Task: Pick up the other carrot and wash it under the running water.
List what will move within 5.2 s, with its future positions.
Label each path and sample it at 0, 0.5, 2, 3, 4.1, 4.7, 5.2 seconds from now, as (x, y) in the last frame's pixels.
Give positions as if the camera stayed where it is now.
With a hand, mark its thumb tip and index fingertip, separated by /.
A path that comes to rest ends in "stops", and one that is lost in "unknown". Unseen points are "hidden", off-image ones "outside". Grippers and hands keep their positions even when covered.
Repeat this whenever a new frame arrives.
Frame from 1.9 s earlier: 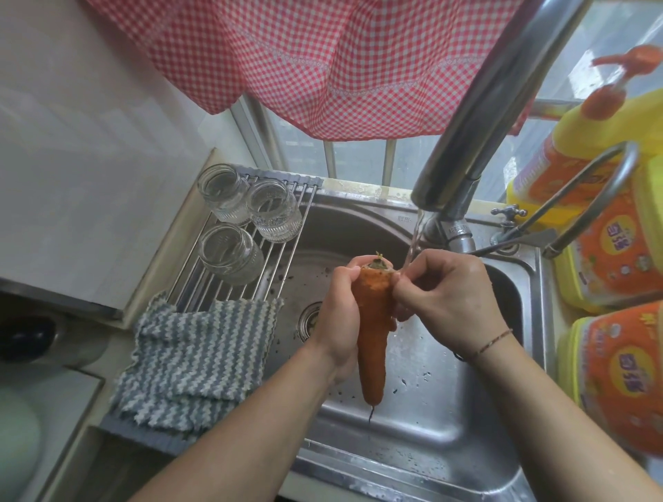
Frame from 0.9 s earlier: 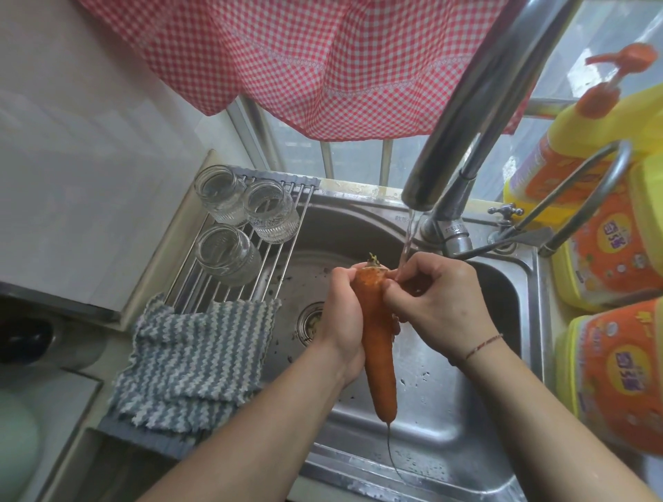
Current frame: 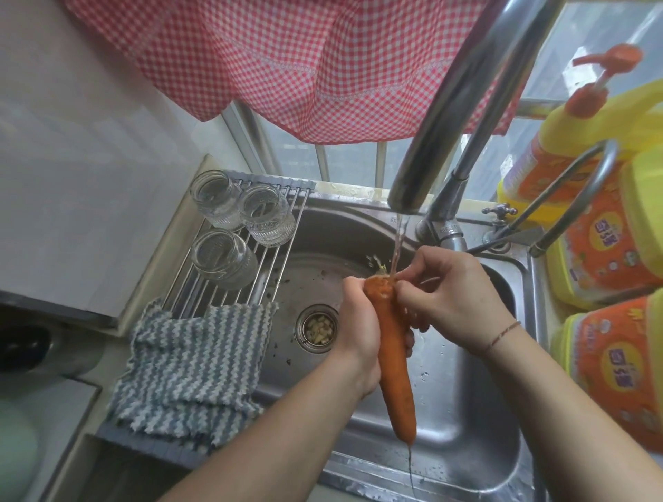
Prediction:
orange carrot: (393, 354) (390, 356) (374, 352) (389, 323) (392, 328) (392, 329) (404, 328)
left hand: (369, 279)/(421, 305) (369, 280)/(420, 308) (371, 276)/(408, 311) (351, 265)/(381, 275) (360, 269)/(390, 274) (361, 271)/(397, 278) (361, 267)/(382, 271)
right hand: (393, 285)/(403, 289) (395, 287)/(405, 294) (410, 280)/(404, 299) (383, 276)/(397, 300) (393, 279)/(403, 305) (384, 277)/(402, 305) (397, 300)/(394, 296)

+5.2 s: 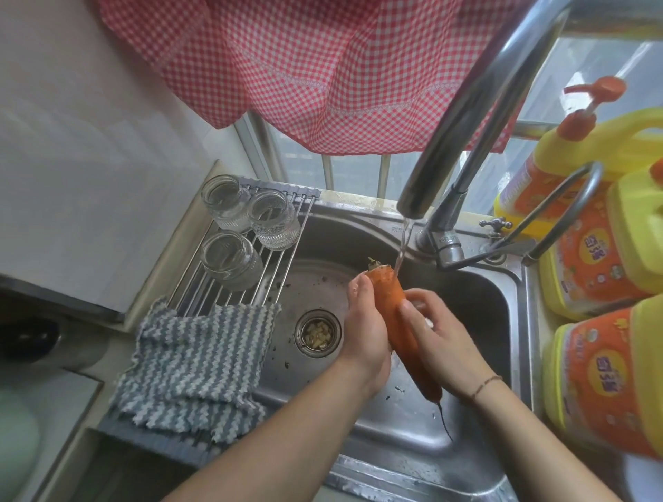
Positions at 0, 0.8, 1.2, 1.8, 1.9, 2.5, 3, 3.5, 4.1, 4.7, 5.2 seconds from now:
orange carrot: (403, 331) (421, 332) (422, 332) (423, 334) (423, 334) (420, 335) (424, 334) (420, 329) (417, 332) stops
left hand: (363, 271)/(383, 276) (381, 291)/(381, 308) (376, 302)/(383, 296) (380, 306)/(390, 305) (378, 304)/(389, 303) (375, 301)/(384, 301) (383, 299)/(387, 295) (381, 296)/(392, 299) (386, 306)/(387, 293) (382, 320)/(387, 297) (388, 320)/(387, 302)
right hand: (398, 303)/(395, 301) (404, 331)/(405, 302) (405, 330)/(406, 302) (406, 330)/(409, 301) (404, 330)/(408, 301) (403, 336)/(406, 302) (406, 333)/(414, 303) (403, 338)/(422, 303) (405, 337)/(414, 306) (399, 342)/(412, 309) (393, 350)/(408, 313)

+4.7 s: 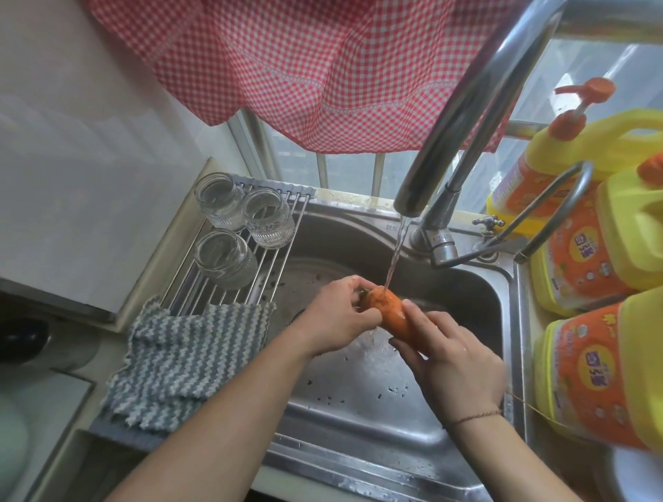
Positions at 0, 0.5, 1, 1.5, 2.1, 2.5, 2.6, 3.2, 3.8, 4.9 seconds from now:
left hand: (378, 318)/(382, 295) (384, 318)/(382, 300) (375, 321)/(380, 295) (372, 302)/(381, 293) (373, 293)/(379, 290) (372, 298)/(368, 305) (370, 299)/(366, 307) (372, 296)/(366, 303) (385, 285)/(393, 279) (380, 291)/(394, 275)
right hand: (394, 339)/(406, 307) (388, 347)/(403, 310) (389, 338)/(405, 305) (393, 339)/(410, 303) (397, 341)/(411, 307) (398, 343)/(407, 312) (396, 347)/(405, 315) (393, 339)/(407, 310) (389, 331)/(404, 297) (415, 299)/(389, 335)

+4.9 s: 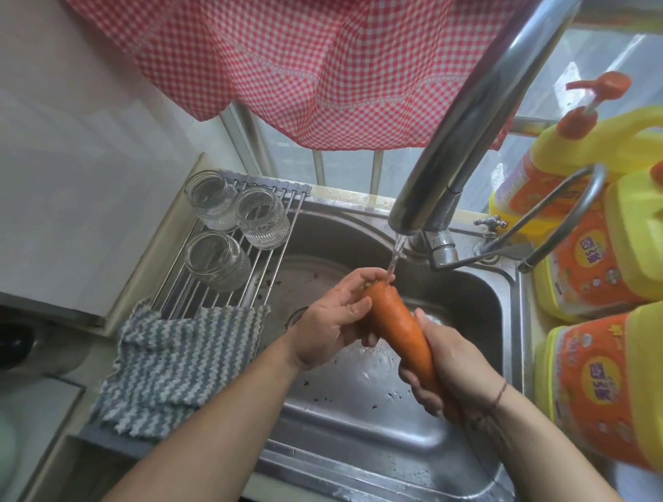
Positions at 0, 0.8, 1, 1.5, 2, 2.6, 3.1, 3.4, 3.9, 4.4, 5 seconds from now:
orange carrot: (412, 347) (398, 335) (398, 328) (408, 329) (421, 334) (417, 341) (413, 342) (411, 344) (419, 340) (413, 339) (417, 334)
left hand: (376, 298)/(391, 280) (351, 270)/(372, 252) (356, 280)/(377, 259) (374, 284)/(397, 274) (389, 266)/(396, 279) (384, 294)/(396, 278) (373, 299)/(392, 287) (370, 307)/(384, 292) (379, 304)/(386, 292) (368, 302)/(382, 290) (374, 291)/(385, 281)
right hand: (413, 306)/(385, 344) (398, 303)/(380, 342) (384, 293)/(376, 329) (387, 323)/(387, 327) (402, 328)/(405, 333) (394, 352)/(409, 329) (399, 346)/(408, 329) (404, 348)/(411, 334) (420, 353)/(422, 342) (413, 335)/(416, 323) (415, 331)/(416, 310)

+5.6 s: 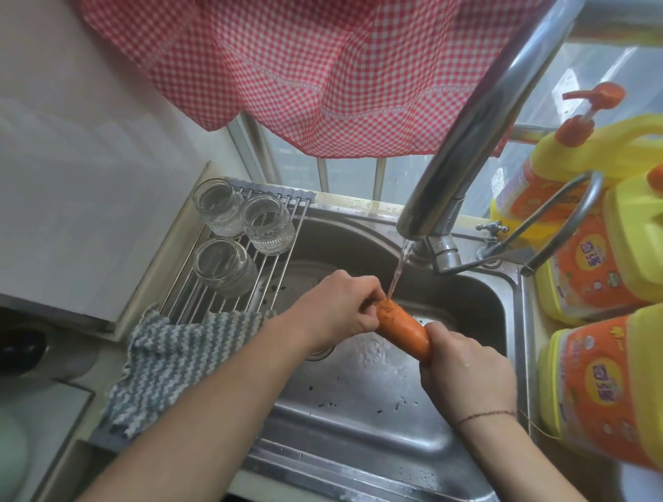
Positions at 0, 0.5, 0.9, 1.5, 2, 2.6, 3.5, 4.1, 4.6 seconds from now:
left hand: (373, 306)/(382, 301) (363, 293)/(372, 293) (385, 309)/(373, 305) (375, 306)/(373, 307) (373, 317)/(368, 315) (385, 301)/(376, 307) (390, 309)/(375, 310) (384, 307)/(376, 305) (377, 316)/(370, 307)
right hand: (426, 346)/(427, 337) (420, 342)/(422, 329) (424, 344)/(423, 336) (436, 356)/(431, 347) (436, 384)/(431, 364) (446, 375)/(440, 353) (440, 377)/(436, 362) (435, 363)/(430, 347) (432, 350)/(428, 334)

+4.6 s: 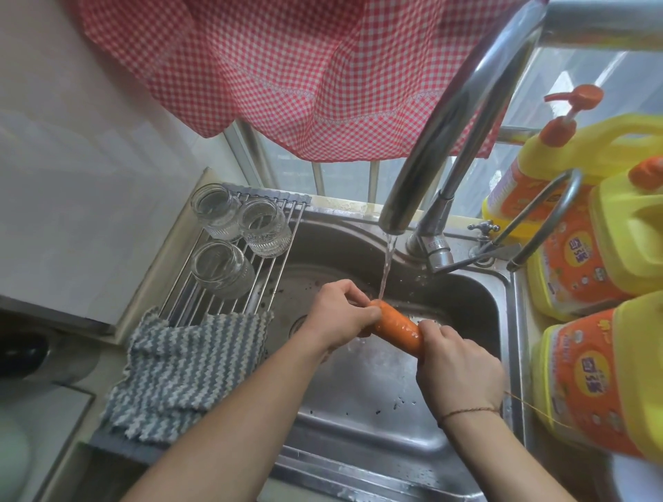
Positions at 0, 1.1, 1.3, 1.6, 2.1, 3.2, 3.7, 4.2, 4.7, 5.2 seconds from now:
orange carrot: (411, 340) (409, 349) (407, 349) (410, 344) (407, 346) (409, 342) (406, 345) (420, 333) (415, 345) (398, 353)
left hand: (371, 315)/(365, 306) (382, 325)/(367, 312) (373, 319)/(367, 312) (373, 313)/(370, 306) (371, 313)/(366, 308) (376, 314)/(369, 307) (371, 319)/(367, 311) (379, 305)/(380, 298) (369, 307)/(375, 304) (376, 287)/(385, 306)
right hand: (426, 347)/(422, 332) (416, 353)/(415, 345) (418, 354)/(415, 347) (420, 349)/(416, 340) (423, 350)/(416, 338) (427, 345)/(421, 330) (427, 350)/(420, 336) (424, 339)/(423, 317) (417, 348)/(421, 337) (401, 358)/(402, 349)

